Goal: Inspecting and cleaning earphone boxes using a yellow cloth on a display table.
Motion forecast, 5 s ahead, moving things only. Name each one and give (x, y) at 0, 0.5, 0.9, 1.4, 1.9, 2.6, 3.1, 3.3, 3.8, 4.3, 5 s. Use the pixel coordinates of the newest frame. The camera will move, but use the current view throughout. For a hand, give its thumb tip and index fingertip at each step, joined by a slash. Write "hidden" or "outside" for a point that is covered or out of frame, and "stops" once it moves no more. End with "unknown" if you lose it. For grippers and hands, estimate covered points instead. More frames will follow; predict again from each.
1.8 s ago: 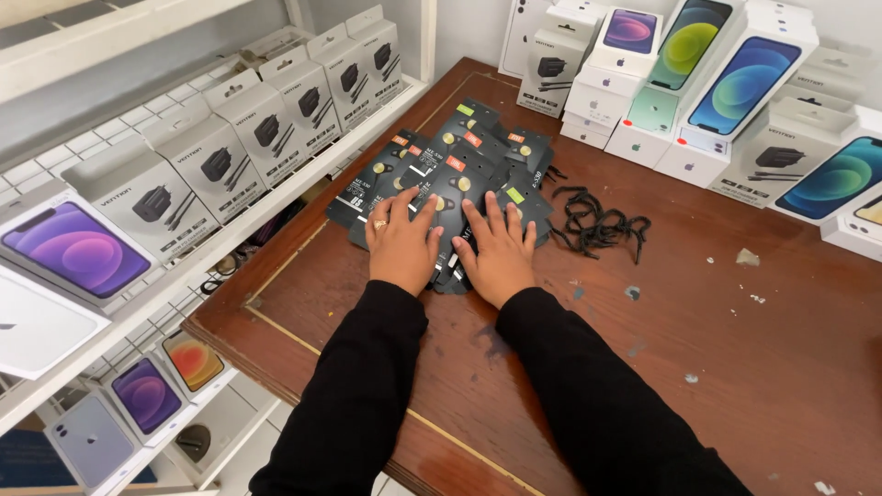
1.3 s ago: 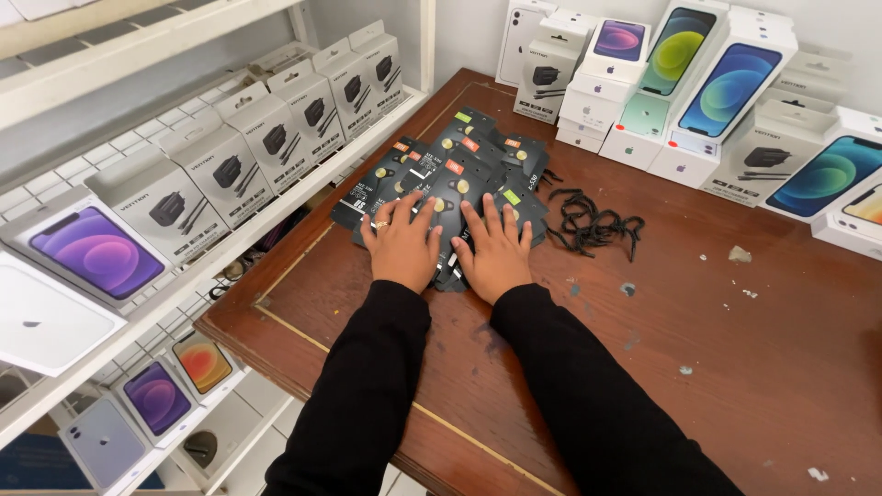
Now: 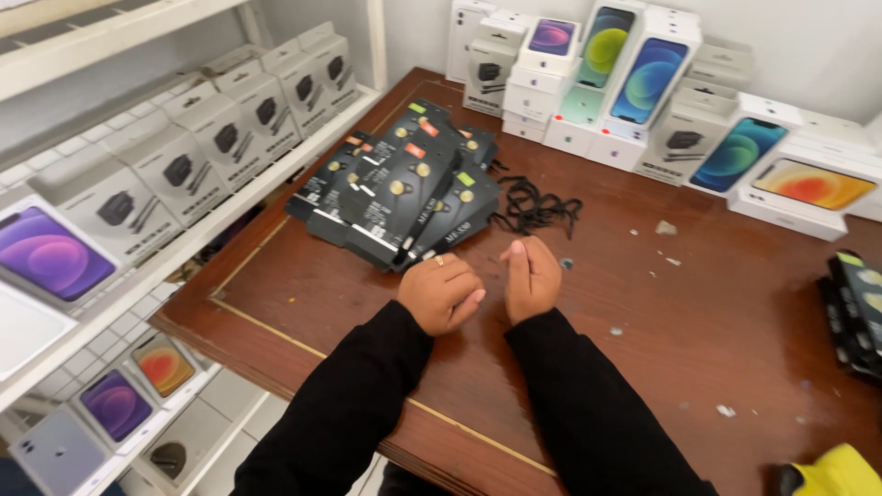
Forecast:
left hand: (483, 294)/(474, 294) (631, 375)/(607, 386) (685, 334)/(689, 366) (731, 331)/(743, 355) (700, 364)/(701, 347) (712, 359)/(711, 346) (712, 356)/(712, 346) (712, 356)/(713, 347) (708, 358)/(710, 346) (711, 359)/(711, 346) (714, 362)/(712, 347)
right hand: (516, 243)/(500, 263) (660, 324)/(627, 347) (767, 310)/(747, 333) (792, 347)/(775, 353) (707, 370)/(712, 350) (714, 372)/(718, 350) stops

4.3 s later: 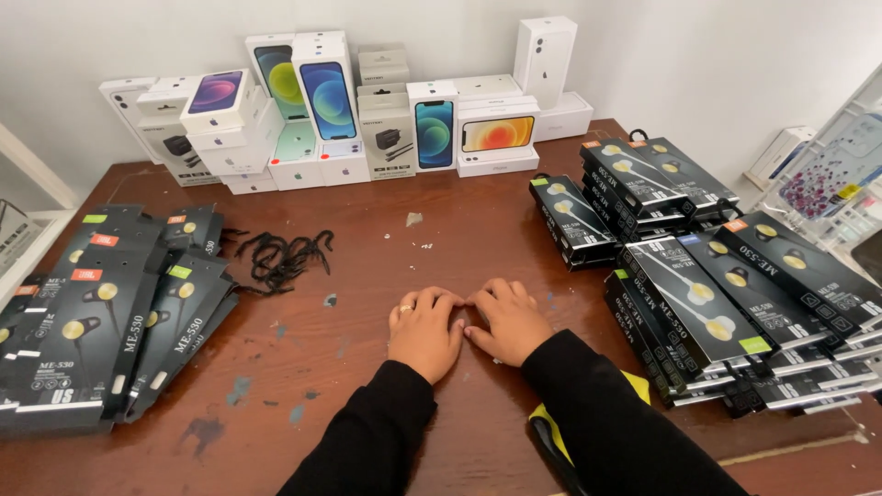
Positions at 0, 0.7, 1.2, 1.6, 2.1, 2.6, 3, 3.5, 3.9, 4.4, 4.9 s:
black Mi ME-530 earphone box with orange logo: (798, 266) (798, 266) (798, 266) (798, 266) (798, 266) (798, 266) (798, 266) (796, 267) (824, 242) (676, 177) (497, 227)
left hand: (459, 321)/(460, 308) (461, 323)/(460, 308) (459, 323)/(460, 309) (461, 321)/(461, 308) (462, 322)/(461, 308) (578, 244)/(578, 212) (804, 300)/(787, 251) (864, 310)/(798, 271) (878, 323)/(832, 260) (662, 282)/(657, 217) (485, 297)/(465, 242)
right hand: (471, 328)/(471, 307) (470, 330)/(470, 306) (471, 330)/(471, 306) (471, 330)/(472, 306) (470, 332)/(473, 304) (593, 239)/(574, 221) (844, 249)/(871, 232) (851, 286)/(868, 271) (875, 282)/outside (670, 253)/(763, 200) (509, 277)/(533, 223)

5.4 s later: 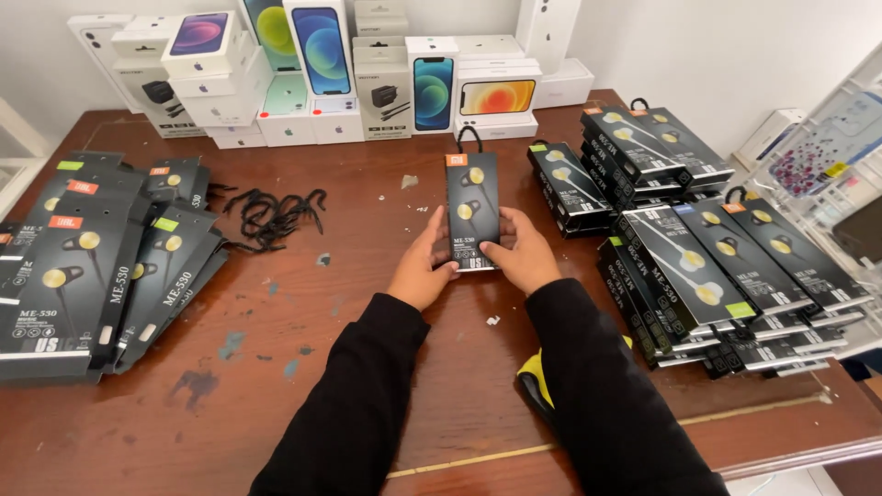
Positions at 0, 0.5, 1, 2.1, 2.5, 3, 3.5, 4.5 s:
black Mi ME-530 earphone box with orange logo: (473, 211) (481, 210) (474, 208) (480, 209) (479, 209) (476, 208) (479, 192) (473, 184)
left hand: (455, 266)/(440, 203) (454, 260)/(446, 199) (453, 263)/(442, 199) (456, 266)/(448, 202) (456, 267)/(447, 202) (455, 265)/(446, 203) (450, 253)/(436, 198) (452, 243)/(443, 204)
right hand: (479, 245)/(496, 210) (489, 250)/(497, 216) (488, 250)/(499, 209) (490, 251)/(503, 212) (490, 251)/(503, 212) (492, 249)/(503, 204) (497, 239)/(519, 190) (475, 254)/(499, 190)

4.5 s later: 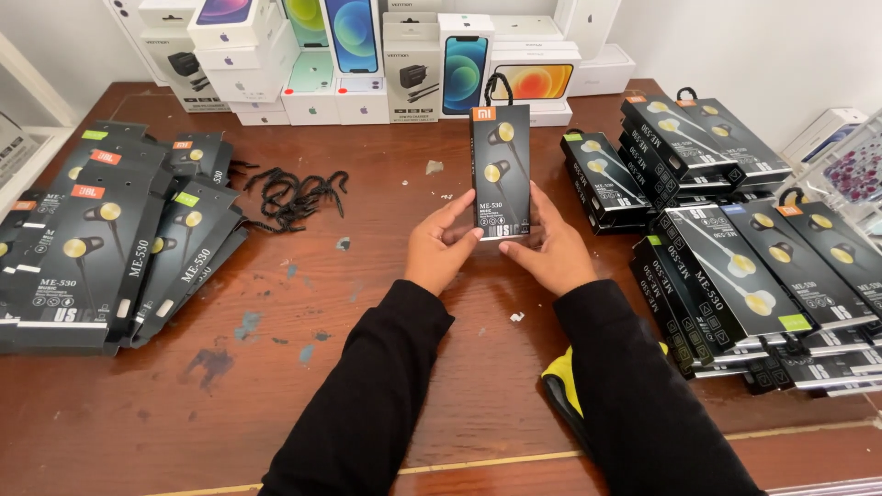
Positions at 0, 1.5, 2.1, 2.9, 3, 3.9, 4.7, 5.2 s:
black Mi ME-530 earphone box with orange logo: (502, 172) (500, 193) (499, 196) (492, 194) (492, 194) (495, 176) (497, 164) (492, 169)
left hand: (477, 233)/(470, 191) (476, 218)/(468, 193) (474, 215)/(469, 192) (459, 205)/(462, 187) (460, 206)/(461, 187) (460, 210)/(463, 187) (498, 230)/(453, 177) (480, 223)/(442, 176)
right hand: (502, 246)/(530, 179) (492, 239)/(526, 191) (490, 242)/(527, 185) (516, 237)/(520, 187) (517, 234)/(521, 185) (517, 227)/(525, 177) (483, 255)/(528, 174) (473, 266)/(509, 179)

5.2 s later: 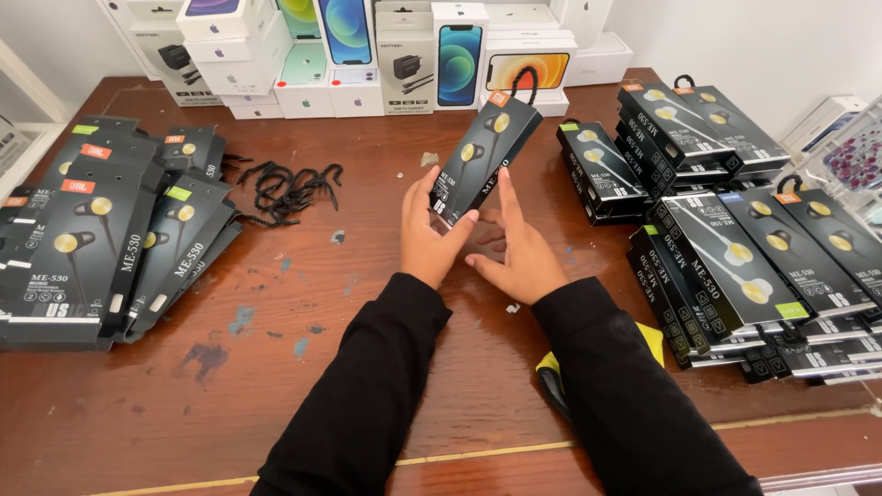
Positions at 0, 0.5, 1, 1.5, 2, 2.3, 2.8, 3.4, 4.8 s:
black Mi ME-530 earphone box with orange logo: (485, 160) (474, 160) (484, 170) (485, 174) (511, 192) (514, 196) (515, 196) (515, 195) (531, 188)
left hand: (474, 215)/(436, 168) (449, 204)/(408, 167) (449, 205)/(399, 171) (447, 202)/(397, 169) (466, 211)/(427, 164) (462, 215)/(429, 167) (462, 214)/(428, 166) (464, 217)/(423, 169) (495, 241)/(439, 156)
right hand: (467, 259)/(503, 171) (471, 266)/(470, 191) (476, 259)/(472, 188) (494, 237)/(509, 165) (487, 219)/(565, 186) (513, 202)/(576, 172) (595, 187)/(598, 171) (597, 192)/(604, 173) (621, 192)/(592, 187)

